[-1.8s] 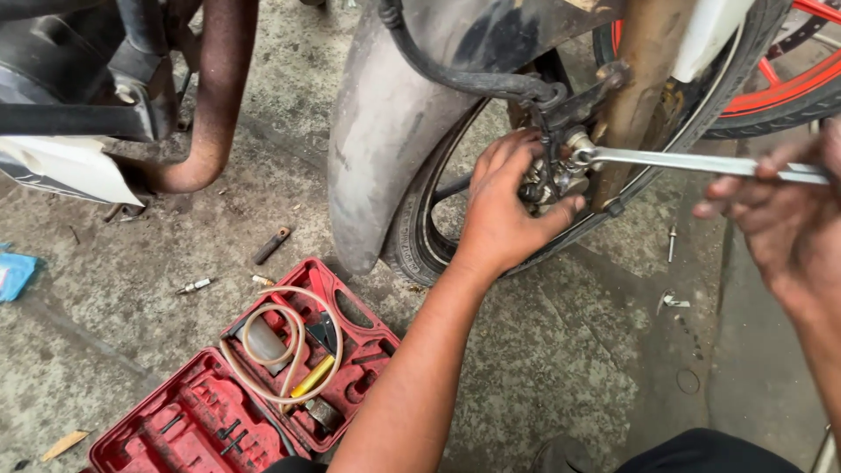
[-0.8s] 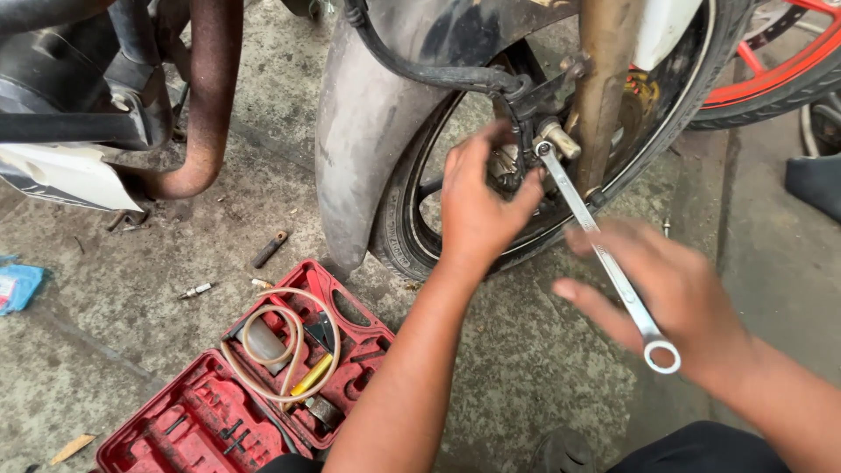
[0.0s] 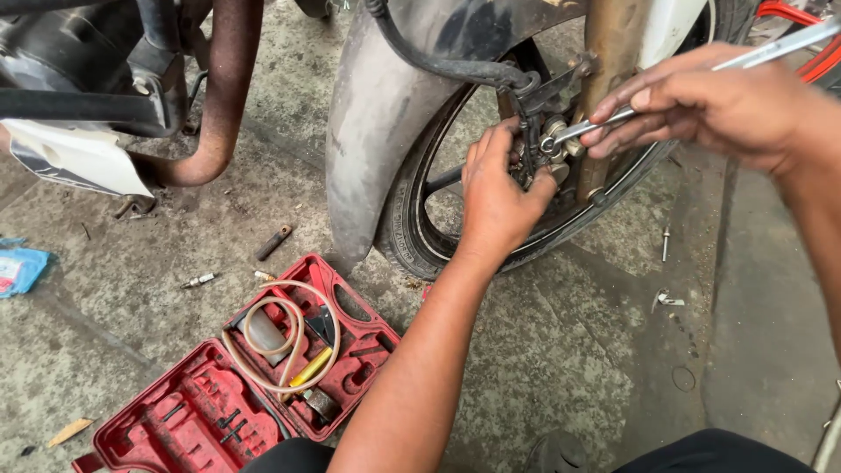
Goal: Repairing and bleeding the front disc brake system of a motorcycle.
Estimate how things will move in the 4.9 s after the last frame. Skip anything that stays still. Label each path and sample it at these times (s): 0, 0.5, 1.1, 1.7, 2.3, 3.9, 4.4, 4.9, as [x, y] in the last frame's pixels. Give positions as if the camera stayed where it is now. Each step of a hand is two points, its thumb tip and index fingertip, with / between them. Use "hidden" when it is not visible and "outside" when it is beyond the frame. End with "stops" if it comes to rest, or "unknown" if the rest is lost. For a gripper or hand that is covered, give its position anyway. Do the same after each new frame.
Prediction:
silver ring spanner: [696, 81] [629, 245] [696, 185] [694, 201] [700, 108] [682, 180] [670, 135] hidden
translucent bleeder hose: [282, 335] [282, 335] [282, 335] [282, 335] [282, 335] [282, 335] [282, 335] [296, 364]
left hand: [546, 174]/[518, 123] [546, 179]/[525, 124] [569, 197]/[497, 113] [574, 196]/[498, 117] [578, 180]/[499, 122] [564, 175]/[503, 129] [576, 185]/[495, 129] [280, 414]/[271, 397]
right hand: [644, 97]/[609, 113] [586, 219]/[570, 208] [642, 165]/[608, 167] [650, 165]/[613, 160] [723, 81]/[697, 106] [704, 172]/[676, 182] [719, 124]/[692, 119] [621, 316]/[610, 303]

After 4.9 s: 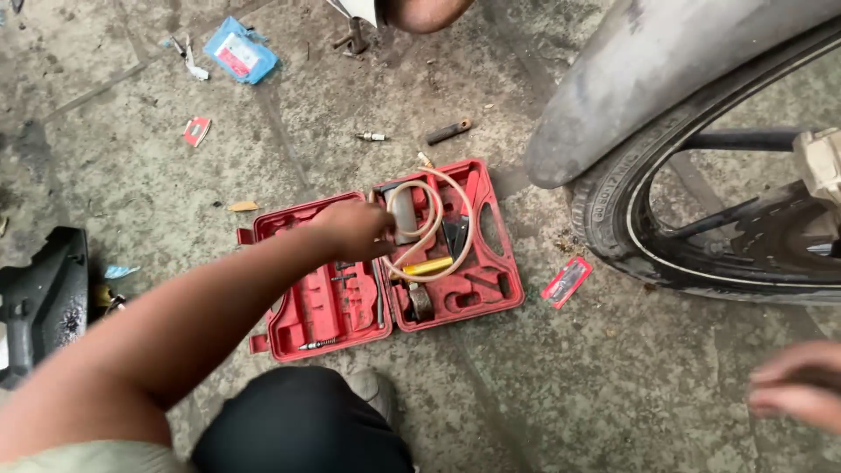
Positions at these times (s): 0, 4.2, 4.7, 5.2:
hand vacuum pump with gauge and red handles: [431, 265] [720, 383] [840, 418] [812, 410]
translucent bleeder hose: [427, 223] [383, 146] [283, 196] [567, 169]
plastic fluid catch bottle with black lid: [403, 210] [517, 259] [391, 272] [531, 296]
left hand: [391, 254]/[389, 237] outside/[288, 11] outside/[290, 9] [537, 184]/[541, 181]
right hand: [776, 396]/[773, 376] [708, 380]/[691, 357] [806, 417]/[825, 417] [791, 417]/[813, 407]

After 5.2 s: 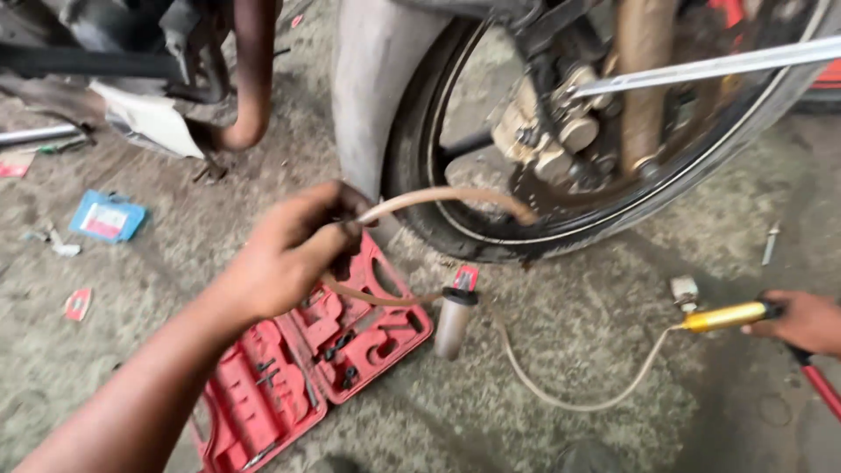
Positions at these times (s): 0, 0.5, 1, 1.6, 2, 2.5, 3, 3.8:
hand vacuum pump with gauge and red handles: [756, 315] [750, 320] [732, 318] [719, 317] [698, 303] [669, 287] [635, 295] [592, 359]
translucent bleeder hose: [388, 208] [413, 109] [463, 80] [457, 245] [469, 229] [468, 232] [529, 148] [483, 169]
plastic fluid catch bottle with black lid: [453, 322] [478, 311] [473, 301] [487, 300] [488, 289] [489, 291] [515, 271] [515, 271]
left hand: [353, 230]/[364, 225] [403, 123]/[423, 95] [448, 100]/[467, 55] [542, 82]/[566, 61] [571, 87]/[557, 90] [554, 113]/[562, 106] [509, 263]/[535, 218] [506, 281]/[512, 304]
right hand: [748, 330]/[760, 312] [739, 336]/[749, 313] [720, 333]/[730, 311] [710, 333]/[722, 302] [686, 321]/[692, 294] [661, 298]/[667, 278] [646, 299]/[615, 274] [639, 420]/[605, 375]

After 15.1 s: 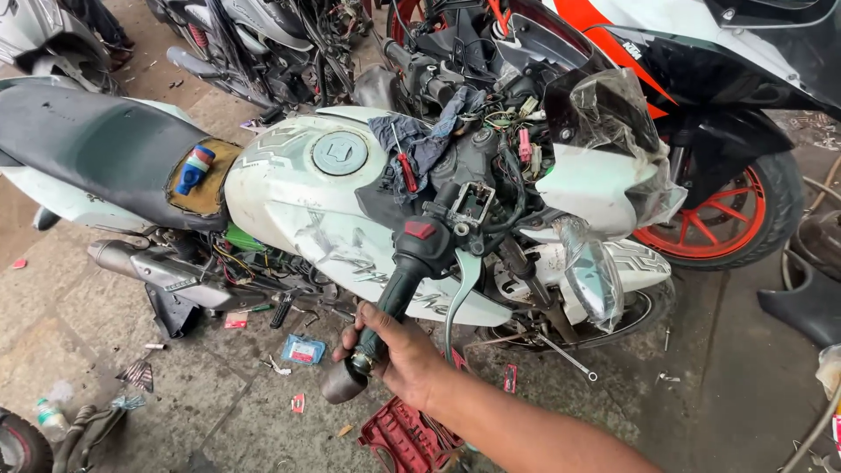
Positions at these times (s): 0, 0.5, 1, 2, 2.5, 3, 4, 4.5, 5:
hand vacuum pump with gauge and red handles: hidden hidden outside [454, 452] [465, 456] [482, 448] [476, 450] [493, 444] [486, 414]
right hand: [368, 309]/[364, 326] [370, 310]/[362, 324] [376, 312]/[366, 327] [415, 456]/[388, 456] [497, 451]/[496, 452] [466, 448]/[462, 469] [465, 443]/[459, 454] [469, 456]/[464, 470] [475, 417]/[471, 428]

